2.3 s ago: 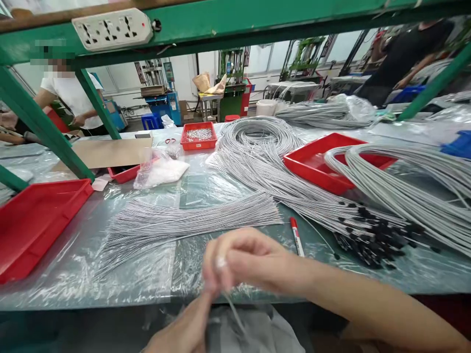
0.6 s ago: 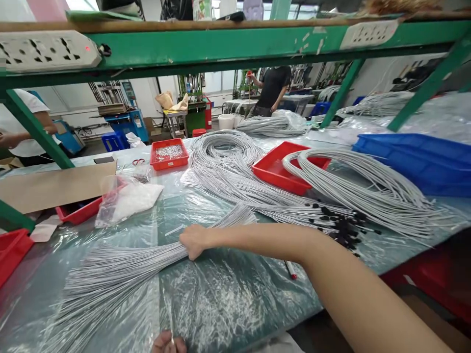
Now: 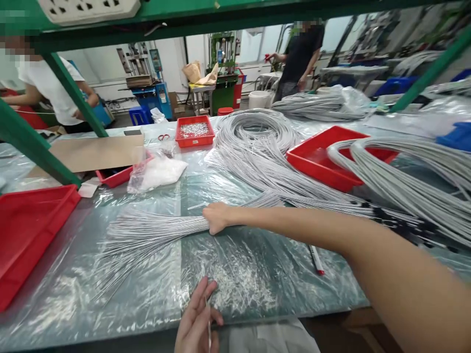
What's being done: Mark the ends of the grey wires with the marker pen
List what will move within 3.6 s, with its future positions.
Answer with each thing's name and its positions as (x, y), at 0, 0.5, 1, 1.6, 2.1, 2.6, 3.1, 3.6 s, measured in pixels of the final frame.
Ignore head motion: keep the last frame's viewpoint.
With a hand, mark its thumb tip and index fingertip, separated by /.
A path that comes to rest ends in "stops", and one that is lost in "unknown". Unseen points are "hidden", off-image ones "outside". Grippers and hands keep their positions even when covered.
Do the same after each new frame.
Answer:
clear plastic tie strip: (209, 319) (211, 287) (213, 256) (206, 239) (204, 236) (205, 241) (201, 255) (199, 212)
left hand: (208, 299)/(203, 275) (216, 263)/(214, 247) (210, 261)/(216, 254) (201, 259)/(207, 245) (200, 255)/(209, 239) (208, 210)/(204, 211) (211, 205)/(207, 205) (200, 173)/(196, 171)

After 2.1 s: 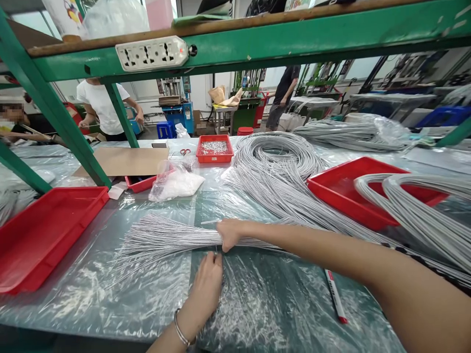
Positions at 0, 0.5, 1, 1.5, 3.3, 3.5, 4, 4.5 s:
bundle of plain grey wires: (219, 237) (219, 241) (220, 242) (218, 241) (211, 255) (212, 253) (216, 247) (207, 240)
clear plastic tie strip: (217, 252) (217, 258) (212, 272) (214, 227) (222, 242) (204, 211) (212, 236) (199, 235)
left hand: (211, 271)/(221, 256) (223, 227)/(219, 227) (226, 221)/(222, 222) (218, 189)/(215, 187) (199, 203)/(215, 205) (200, 183)/(206, 190) (214, 247)/(216, 248) (204, 235)/(205, 234)
right hand: (226, 252)/(224, 240) (226, 255)/(225, 245) (228, 257)/(226, 247) (227, 254)/(224, 244) (198, 262)/(204, 273) (198, 244)/(202, 266) (210, 249)/(210, 251) (200, 235)/(195, 231)

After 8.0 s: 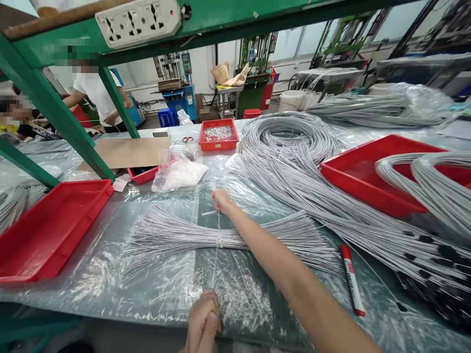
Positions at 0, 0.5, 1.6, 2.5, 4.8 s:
clear plastic tie strip: (219, 239) (216, 238) (220, 224) (218, 234) (214, 236)
left hand: (209, 309)/(212, 332) (195, 243)/(203, 254) (220, 225)/(218, 225) (223, 225)/(215, 237) (213, 257)/(210, 233)

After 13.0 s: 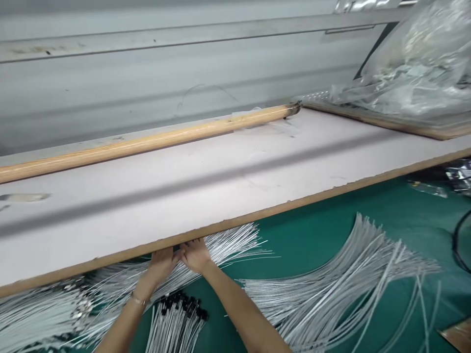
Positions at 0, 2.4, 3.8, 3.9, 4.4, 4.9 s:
bundle of plain grey wires: (173, 260) (181, 344) stops

